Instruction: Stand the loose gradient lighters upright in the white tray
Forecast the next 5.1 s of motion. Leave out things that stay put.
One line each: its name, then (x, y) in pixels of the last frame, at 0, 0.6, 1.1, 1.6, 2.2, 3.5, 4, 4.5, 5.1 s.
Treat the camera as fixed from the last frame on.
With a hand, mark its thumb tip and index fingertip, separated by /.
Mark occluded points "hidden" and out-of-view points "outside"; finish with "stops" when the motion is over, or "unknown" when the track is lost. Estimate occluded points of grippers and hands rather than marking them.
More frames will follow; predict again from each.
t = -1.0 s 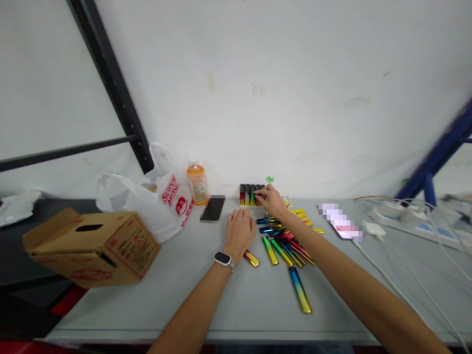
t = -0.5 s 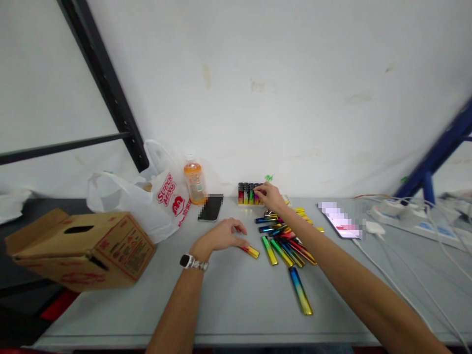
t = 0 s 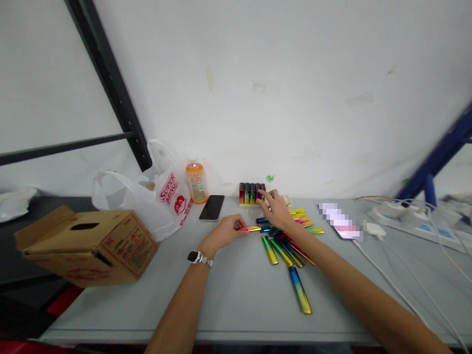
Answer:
white lighter tray: (262, 205) (262, 205) (262, 205) (262, 205) (262, 205) (262, 205) (261, 202) (252, 203) (253, 202)
red-gold gradient lighter: (251, 229) (260, 209) (275, 216) (278, 214) (278, 207) (253, 196) stops
blue-yellow gradient lighter: (264, 220) (264, 220) (264, 220) (264, 220) (263, 220) (253, 216) (258, 215) (258, 213) (274, 215)
left hand: (251, 233)/(246, 230) (265, 213)/(256, 205) (260, 213)/(259, 217) (262, 218)/(262, 219) (262, 230)/(266, 225) (257, 214)/(255, 215) (262, 215)/(260, 216) (259, 211)/(257, 211) (260, 214)/(261, 210)
right hand: (258, 201)/(257, 194) (267, 199)/(253, 215) (276, 199)/(273, 218) (281, 198)/(275, 218) (275, 201)/(273, 206) (273, 193)/(273, 185) (278, 190)/(282, 196) (265, 195)/(264, 199) (272, 203)/(272, 220)

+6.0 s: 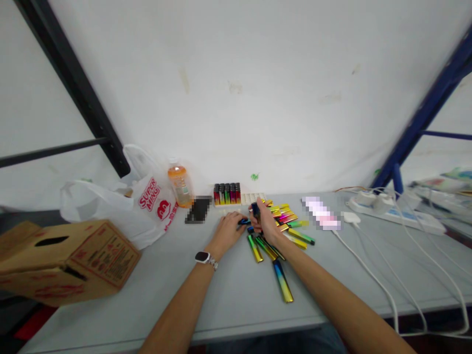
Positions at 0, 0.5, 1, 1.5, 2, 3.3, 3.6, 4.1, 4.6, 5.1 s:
blue-yellow gradient lighter: (256, 210) (247, 191) (242, 190) stops
right hand: (254, 200)/(251, 210) (247, 188)/(246, 184) (242, 187)/(239, 186) (242, 185)/(239, 186) (243, 184)/(241, 185) (242, 184)/(242, 185) (240, 185)/(241, 186) (243, 186)/(241, 186) (244, 188)/(240, 186) (257, 204)/(252, 202)

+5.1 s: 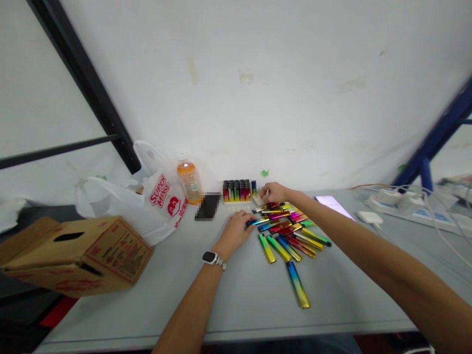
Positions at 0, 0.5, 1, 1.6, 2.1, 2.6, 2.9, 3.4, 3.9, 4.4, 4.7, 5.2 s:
blue-yellow gradient lighter: (257, 222) (256, 221) (254, 210) (270, 212) (273, 212) (272, 210) (270, 208) (254, 188) stops
left hand: (254, 225)/(257, 220) (252, 226)/(253, 221) (255, 215)/(252, 210) (261, 213)/(260, 204) (257, 218)/(258, 212) (258, 221)/(262, 212) (256, 221)/(258, 216) (257, 221)/(258, 218) (254, 221)/(256, 218) (252, 221)/(253, 219) (252, 218)/(253, 218) (256, 207)/(258, 205)
right hand: (267, 201)/(262, 199) (260, 200)/(254, 198) (260, 203)/(257, 207) (270, 197)/(269, 220) (267, 205)/(271, 219) (267, 203)/(269, 215) (270, 197)/(260, 202) (255, 183)/(254, 181) (252, 183)/(249, 183) (251, 183)/(248, 182) (250, 186)/(248, 180) (255, 201)/(255, 222)

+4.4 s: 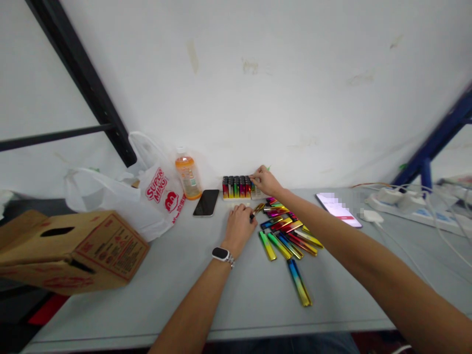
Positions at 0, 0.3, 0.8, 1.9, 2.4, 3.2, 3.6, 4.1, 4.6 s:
dark gold gradient lighter: (257, 210) (256, 209) (259, 210) hidden (270, 201) (259, 185) stops
blue-green gradient lighter: (268, 223) (268, 223) (268, 223) (268, 223) (268, 223) (268, 223) (268, 223) (267, 220) (259, 202)
left hand: (253, 218)/(254, 215) (252, 215)/(253, 215) (258, 203)/(260, 201) (261, 210)/(262, 213) (260, 212)/(261, 216) (260, 215)/(261, 218) (266, 228)/(262, 223) (264, 224)/(259, 222) (259, 202)/(255, 200)
right hand: (251, 180)/(249, 178) (251, 182)/(248, 176) (257, 197)/(257, 219) unknown

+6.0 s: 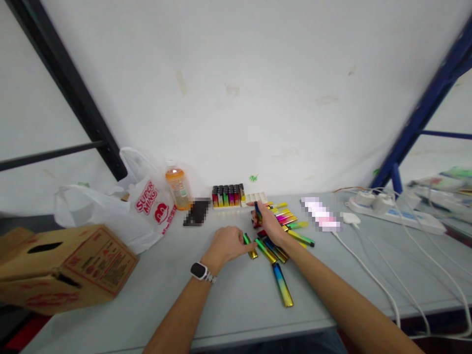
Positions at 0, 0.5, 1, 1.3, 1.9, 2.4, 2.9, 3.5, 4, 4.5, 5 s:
blue-green gradient lighter: (257, 210) (243, 195) (241, 196) (242, 194) (242, 194) (242, 194) (242, 194) (242, 194) hidden hidden hidden
green-yellow gradient lighter: (250, 246) (241, 231) (240, 231) (239, 219) (254, 209) (265, 214) (266, 214) (255, 207) (243, 196) stops
green-yellow gradient lighter: (265, 251) (265, 251) (265, 251) (265, 251) (265, 251) (265, 251) (265, 251) (264, 251) (247, 234) (236, 225) (239, 222)
left hand: (254, 243)/(240, 249) (242, 236)/(237, 237) (241, 234)/(237, 236) (240, 222)/(237, 226) (248, 218)/(244, 223) (245, 218)/(241, 230) (246, 220)/(241, 232) (263, 255)/(266, 245) (246, 239)/(243, 240) (242, 219)/(235, 222) (244, 219)/(237, 222)
right hand: (258, 202)/(249, 208) (243, 192)/(241, 190) (240, 194)/(235, 192) (240, 195)/(237, 187) (250, 206)/(252, 212) (264, 201)/(265, 219) (264, 202)/(265, 218) (250, 205)/(251, 206) (243, 195)/(240, 191) (242, 196)/(237, 192) (241, 201)/(240, 192)

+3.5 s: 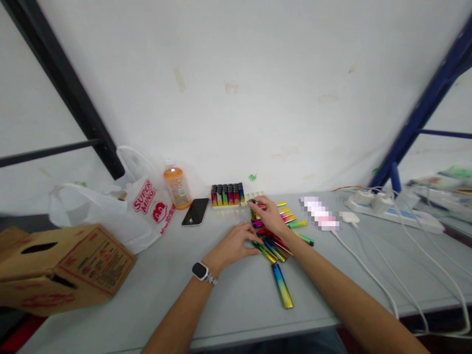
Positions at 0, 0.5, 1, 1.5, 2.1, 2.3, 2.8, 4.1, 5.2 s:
green-yellow gradient lighter: (254, 206) (243, 195) stops
green-yellow gradient lighter: (264, 251) (247, 233) (235, 224) (238, 222) (258, 211) (260, 211) (261, 212) (247, 192) (247, 190)
left hand: (263, 254)/(265, 244) (245, 238)/(243, 240) (241, 219)/(235, 221) (244, 218)/(237, 222) (244, 215)/(242, 215) (246, 218)/(245, 222) (248, 222)/(248, 226) (252, 227)/(251, 231) (252, 227)/(252, 231)
right hand: (250, 204)/(250, 205) (243, 194)/(239, 190) (241, 195)/(236, 191) (240, 201)/(240, 191) (254, 203)/(257, 216) (257, 205)/(259, 216) (255, 205)/(257, 217) (248, 188)/(244, 186) (245, 185)/(245, 186)

